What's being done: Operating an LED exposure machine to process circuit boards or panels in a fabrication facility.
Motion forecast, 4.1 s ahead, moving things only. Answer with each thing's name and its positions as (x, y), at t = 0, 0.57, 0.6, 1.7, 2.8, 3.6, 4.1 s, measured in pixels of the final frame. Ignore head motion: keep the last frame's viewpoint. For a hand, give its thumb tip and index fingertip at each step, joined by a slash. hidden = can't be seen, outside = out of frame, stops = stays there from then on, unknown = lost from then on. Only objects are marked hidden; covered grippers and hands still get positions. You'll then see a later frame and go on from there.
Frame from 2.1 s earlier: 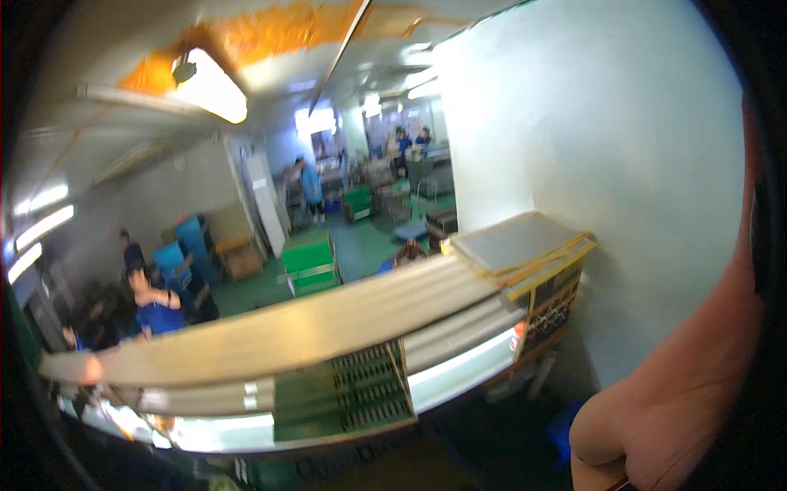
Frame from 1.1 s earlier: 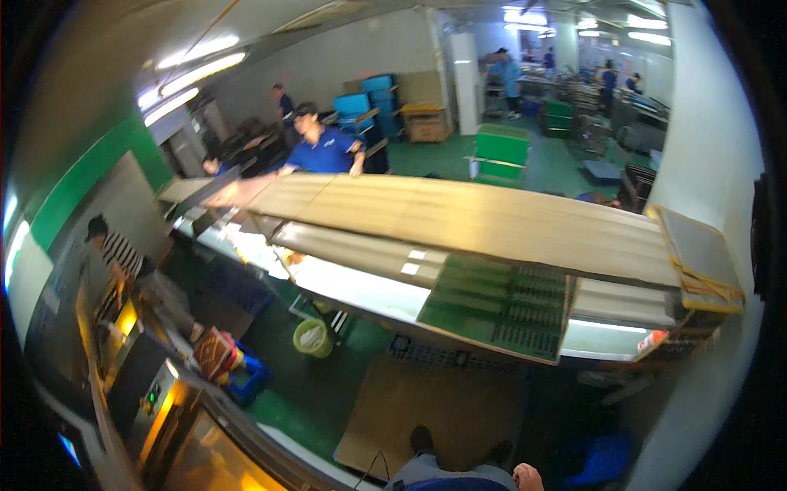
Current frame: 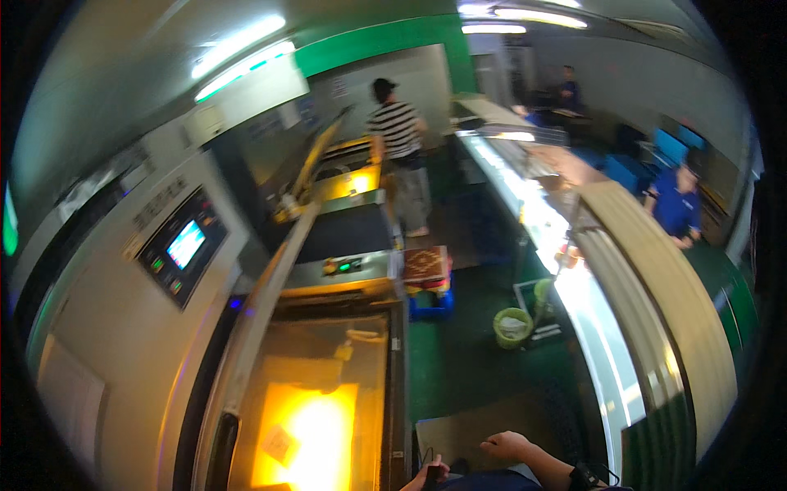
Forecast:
first exposure frame drawer with clear hinged lid and black handle: (240, 381) (240, 381) (240, 381) (253, 379) (259, 429) (289, 441) (305, 434)
left hand: (447, 464)/(448, 474) (261, 469)/(258, 459) (244, 481)/(237, 469) outside outside outside outside
right hand: (482, 448)/(488, 450) (529, 403)/(527, 400) (535, 397)/(530, 394) (548, 369)/(536, 367) (476, 388)/(484, 391) (398, 265)/(396, 261) (355, 271)/(351, 256)

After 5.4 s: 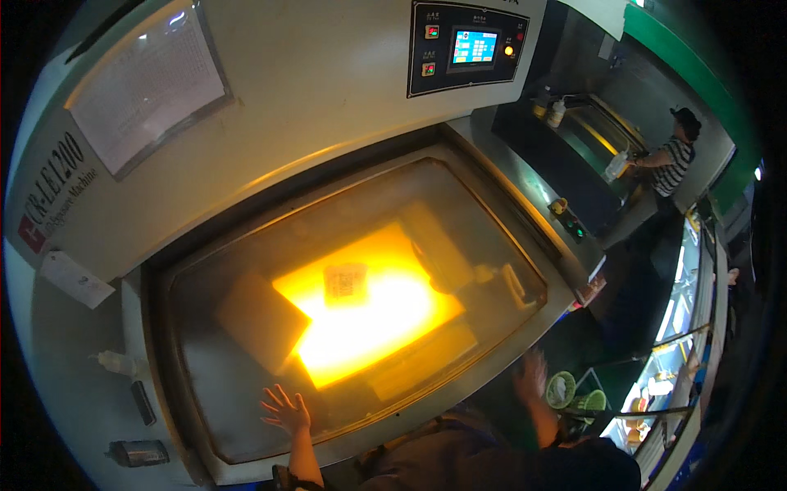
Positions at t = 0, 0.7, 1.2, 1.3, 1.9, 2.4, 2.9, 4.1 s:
first exposure frame drawer with clear hinged lid and black handle: (357, 301) (357, 301) (356, 300) (354, 289) (322, 262) hidden hidden hidden
second exposure frame drawer with clear hinged lid and black handle: hidden hidden hidden hidden (306, 218) (306, 218) (396, 302) outside
left hand: (299, 394)/(276, 387) (319, 387)/(300, 380) (389, 427)/(397, 428) (384, 417)/(397, 421) (336, 320)/(358, 330) (304, 320)/(326, 307) (322, 391)/(348, 375) outside/(313, 468)
right hand: (516, 371)/(528, 350) (509, 420)/(508, 419) (504, 463)/(501, 459) (508, 461)/(506, 450) (478, 433)/(478, 435) (492, 436)/(492, 436) (512, 441)/(510, 441) (432, 429)/(426, 423)

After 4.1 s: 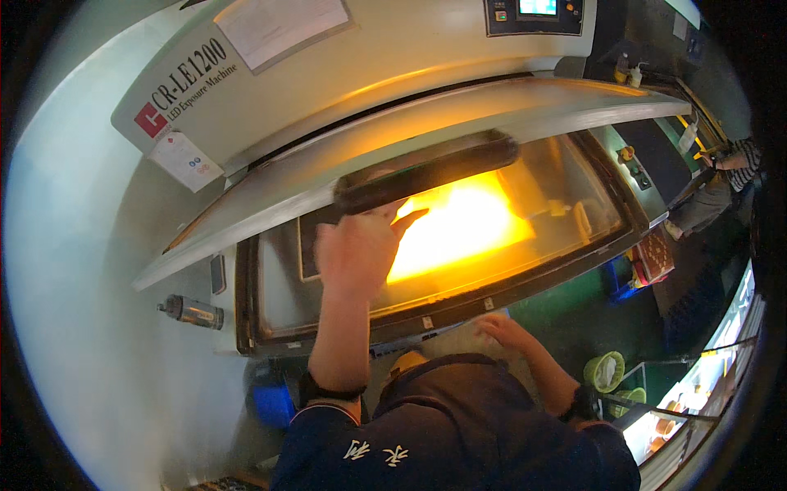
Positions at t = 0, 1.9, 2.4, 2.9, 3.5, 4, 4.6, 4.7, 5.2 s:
second exposure frame drawer with clear hinged lid and black handle: (387, 153) (350, 391) (350, 391) (350, 391) (350, 391) (350, 391) (350, 391) (350, 391) (281, 162)
dark circuit panel with copper border and trace pattern: (320, 243) outside outside outside outside outside hidden hidden hidden
plain glossy dark circuit panel: hidden hidden hidden hidden outside outside (335, 229) (340, 223) (341, 224)
right hand: (481, 325)/(476, 324) outside outside outside outside (453, 459)/(453, 455) (414, 283)/(421, 277) (416, 281)/(428, 267) (421, 136)/(430, 99)

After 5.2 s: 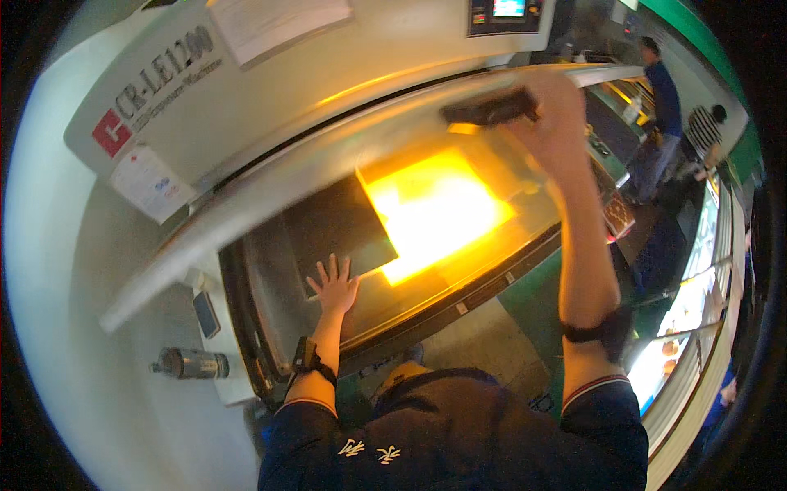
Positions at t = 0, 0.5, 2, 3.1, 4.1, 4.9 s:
second exposure frame drawer with clear hinged lid and black handle: (375, 141) (404, 209) (410, 235) stops
long yellow squeegee with blue edge: hidden hidden hidden (397, 320) (334, 223) (330, 153)
left hand: (356, 279)/(343, 259) (459, 347)/(475, 323) (413, 296)/(393, 270) (341, 355)/(343, 331) (291, 251)/(299, 228) (291, 173)/(298, 158)
right hand: (497, 122)/(512, 92) (491, 318)/(502, 309) (522, 295)/(523, 288) (448, 297)/(425, 288) (382, 213)/(361, 197) (369, 137)/(351, 135)

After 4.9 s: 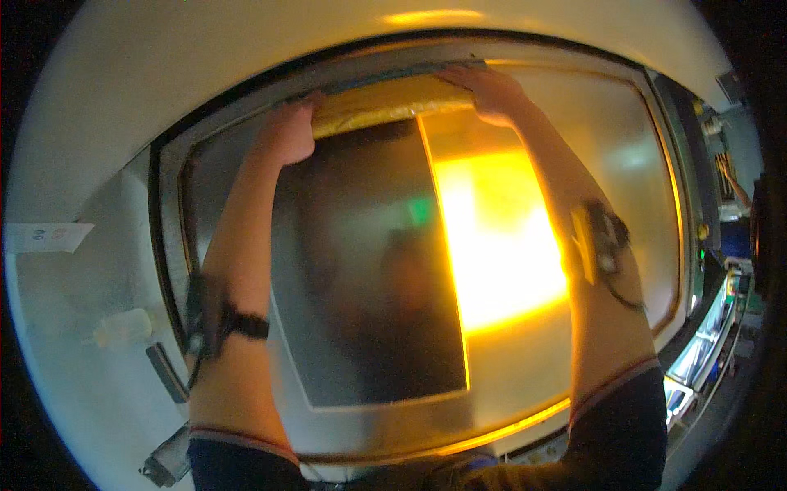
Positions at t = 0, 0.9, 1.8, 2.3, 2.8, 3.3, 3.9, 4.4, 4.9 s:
first exposure frame drawer with clear hinged lid and black handle: hidden hidden hidden hidden hidden hidden hidden (491, 189) (583, 228)
second exposure frame drawer with clear hinged lid and black handle: (430, 252) (430, 252) (430, 252) (430, 252) (537, 284) (582, 291) (679, 366) (679, 366) hidden
long yellow squeegee with blue edge: (391, 98) (529, 406) (544, 414) (374, 283) (528, 275) (537, 420) (505, 368) stops
left hand: (302, 125)/(321, 93) (416, 452)/(428, 422) (448, 438)/(461, 411) (272, 316)/(275, 277) (399, 290)/(415, 250) (439, 436)/(449, 413) (435, 384)/(444, 360) (459, 368)/(470, 339) (506, 381)/(528, 362)
right hand: (478, 93)/(441, 73) (615, 333)/(616, 310) (665, 298)/(678, 280) (552, 426)/(576, 411) (542, 430)/(571, 414) (579, 376)/(600, 352) (546, 421)/(556, 405) (434, 477)/(437, 470) outside/(396, 485)

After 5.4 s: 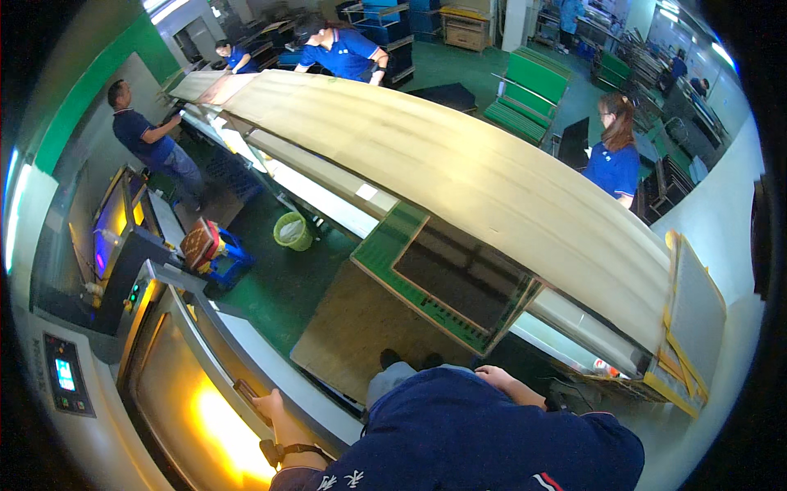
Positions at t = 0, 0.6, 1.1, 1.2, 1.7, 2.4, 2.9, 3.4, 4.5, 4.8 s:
first exposure frame drawer with clear hinged lid and black handle: (197, 411) (218, 446) stops
left hand: (275, 393)/(254, 400) (315, 382)/(287, 368) (335, 362)/(333, 355) (343, 362)/(341, 355) (338, 362)/(335, 357) (327, 399)/(321, 394) (270, 390)/(246, 391) (271, 390)/(253, 389) (305, 402)/(291, 416) (271, 406)/(254, 415)
right hand: (475, 374)/(476, 371) (451, 384)/(455, 385) (424, 401)/(429, 398) (426, 410)/(429, 409) (441, 393)/(443, 390) (458, 362)/(458, 361) (431, 355)/(433, 353) (366, 332)/(372, 327) (311, 306)/(316, 305) (312, 306)/(318, 306)

